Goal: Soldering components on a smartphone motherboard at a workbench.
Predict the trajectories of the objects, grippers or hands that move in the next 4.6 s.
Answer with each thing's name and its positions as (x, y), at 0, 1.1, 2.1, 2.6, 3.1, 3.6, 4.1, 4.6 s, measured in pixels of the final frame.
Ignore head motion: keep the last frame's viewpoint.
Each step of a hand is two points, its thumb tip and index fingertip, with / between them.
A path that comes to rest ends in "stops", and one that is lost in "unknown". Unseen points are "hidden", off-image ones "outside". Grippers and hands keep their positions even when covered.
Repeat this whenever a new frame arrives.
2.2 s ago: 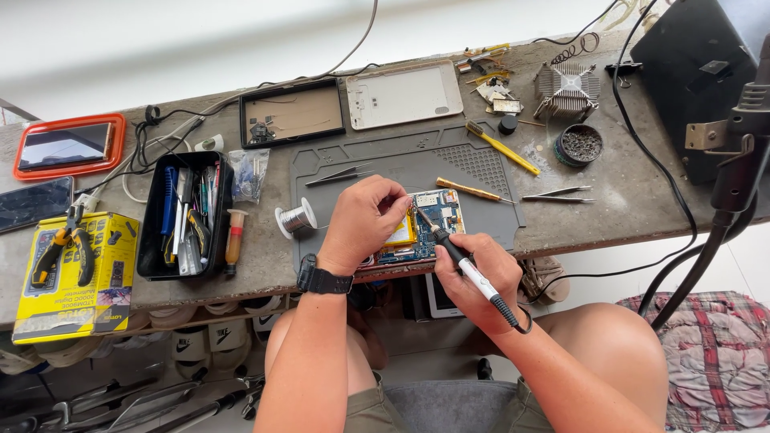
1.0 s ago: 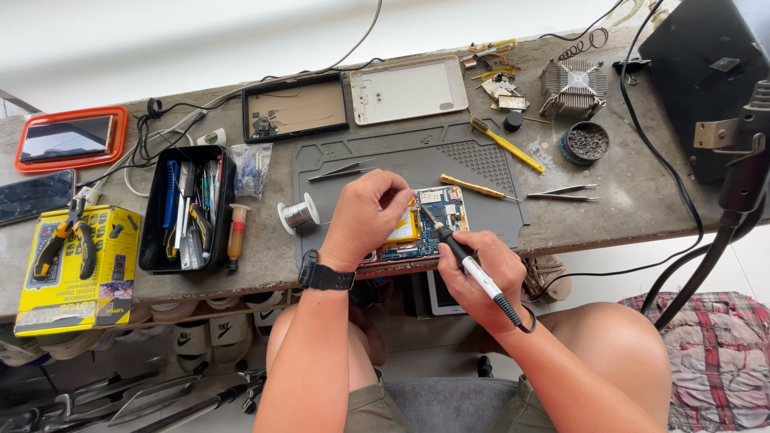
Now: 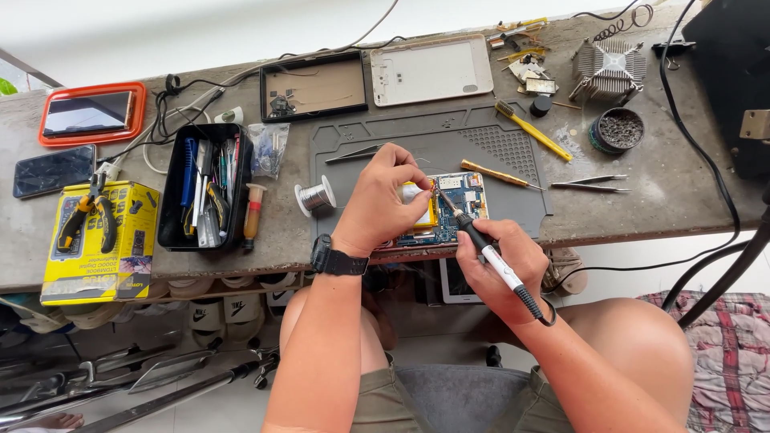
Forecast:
soldering iron with black and white handle: (488, 253) (480, 257) (519, 256) (511, 252) (499, 266) stops
right hand: (464, 232)/(475, 225) (456, 235)/(464, 231) (490, 230)/(505, 224) (482, 230)/(499, 223) (477, 240)/(492, 239) stops

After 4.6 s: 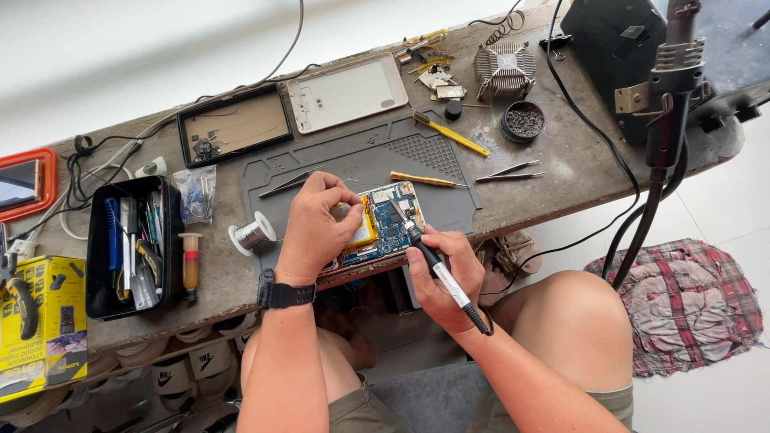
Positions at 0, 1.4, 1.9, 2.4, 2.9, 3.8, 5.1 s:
soldering iron with black and white handle: (438, 267) (491, 275) (441, 233) (449, 261) (462, 287) (453, 301) (462, 294)
black hot air rework station: (656, 54) (656, 54) (656, 54) (656, 54) (647, 38) (642, 54) (639, 61)
left hand: (359, 206)/(359, 204) (456, 255)/(485, 242) (430, 223)/(452, 225) (440, 255)/(462, 253) (450, 279)/(473, 274) (441, 291)/(467, 286) (453, 284)/(475, 281)
right hand: (413, 249)/(426, 242) (492, 278)/(503, 262) (527, 365)/(495, 287) outside (725, 1)/outside (724, 21)/(713, 26) (746, 2)/(739, 7)

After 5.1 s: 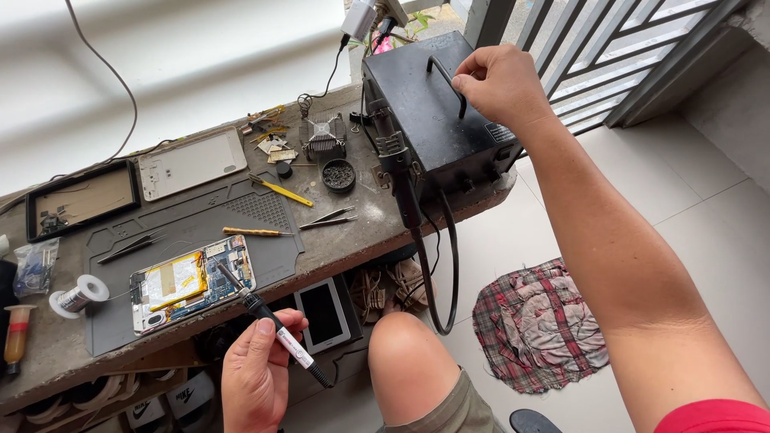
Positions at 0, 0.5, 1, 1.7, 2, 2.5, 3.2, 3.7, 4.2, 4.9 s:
soldering iron with black and white handle: (278, 330) (282, 327) (286, 321) (286, 321) (284, 323) (268, 337) (249, 327) (219, 274) (269, 225) (287, 248)
left hand: (267, 322)/(293, 316) (271, 318)/(298, 314) (279, 313)/(303, 310) (279, 312)/(302, 309) (274, 314)/(298, 309) (257, 327)/(283, 321) (240, 330)/(260, 317) (209, 267)/(222, 254) (113, 268)/(116, 255) (206, 252)/(206, 249)
right hand: (457, 82)/(455, 84) (456, 85)/(454, 90) (464, 81)/(459, 88) (462, 81)/(457, 90) (447, 122)/(443, 124) (338, 296)/(333, 296) outside (216, 282)/(214, 253) (281, 222)/(281, 214) (267, 245)/(282, 240)

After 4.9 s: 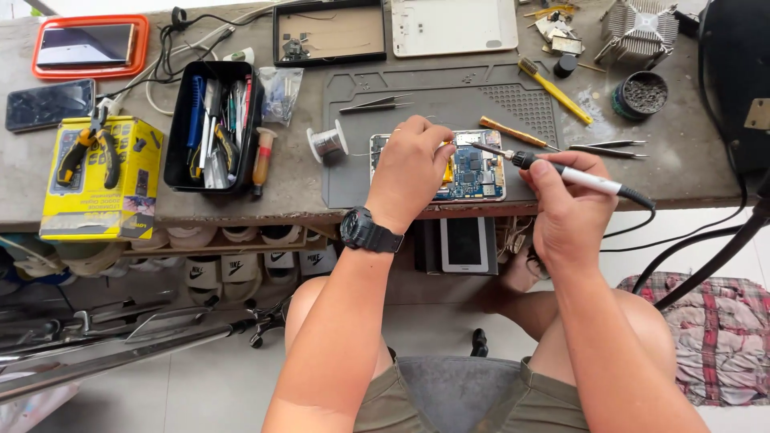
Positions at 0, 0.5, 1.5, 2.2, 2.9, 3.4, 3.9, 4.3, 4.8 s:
soldering iron with black and white handle: (559, 172) (521, 199) (511, 204) (526, 206) (527, 205) (528, 208) stops
left hand: (450, 144)/(448, 140) (443, 139)/(442, 143) (441, 139)/(442, 143) (435, 130)/(437, 131) (433, 136)/(434, 136) (438, 132)/(444, 127) (439, 135)/(440, 114) (430, 143)/(436, 141) (443, 132)/(449, 130)
right hand: (537, 160)/(554, 160) (500, 188)/(519, 183) (488, 188)/(504, 184) (504, 187)/(521, 186) (508, 187)/(525, 185) (509, 190)/(526, 187) stops

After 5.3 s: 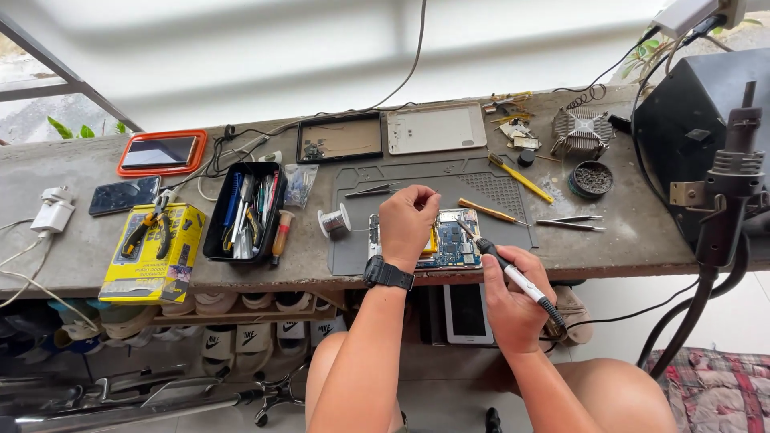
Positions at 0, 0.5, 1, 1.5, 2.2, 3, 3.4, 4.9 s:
soldering iron with black and white handle: (507, 267) (506, 266) (504, 268) (501, 265) (504, 260) (482, 271) (477, 269) (478, 265)
left hand: (435, 196)/(435, 197) (425, 195)/(429, 193) (415, 216)/(418, 211) (435, 221)/(429, 221) (432, 225)/(432, 231) (428, 214)/(429, 213) stops
right hand: (489, 253)/(503, 252) (487, 251)/(500, 249) (486, 252)/(499, 250) (483, 247)/(497, 247) (487, 250)/(501, 247) (465, 255)/(478, 251) (459, 253)/(472, 250) (457, 252)/(472, 250)

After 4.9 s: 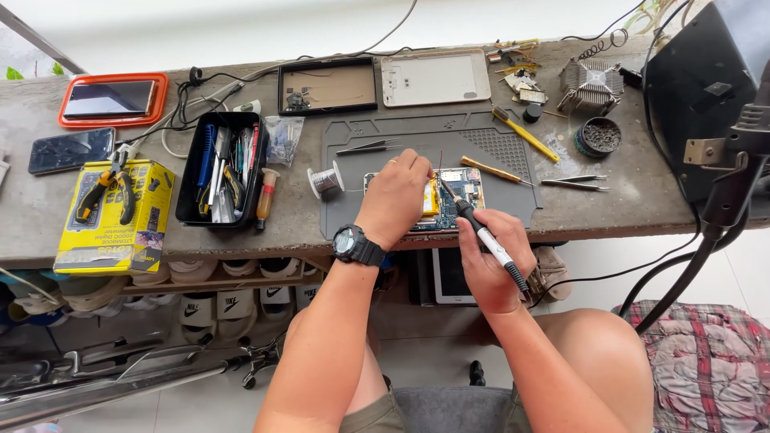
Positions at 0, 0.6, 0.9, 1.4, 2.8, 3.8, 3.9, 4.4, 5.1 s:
left hand: (426, 179)/(426, 179) (430, 180)/(427, 180) (431, 182)/(427, 179) (430, 181)/(427, 178) (419, 168)/(428, 162) (418, 166)/(422, 168) stops

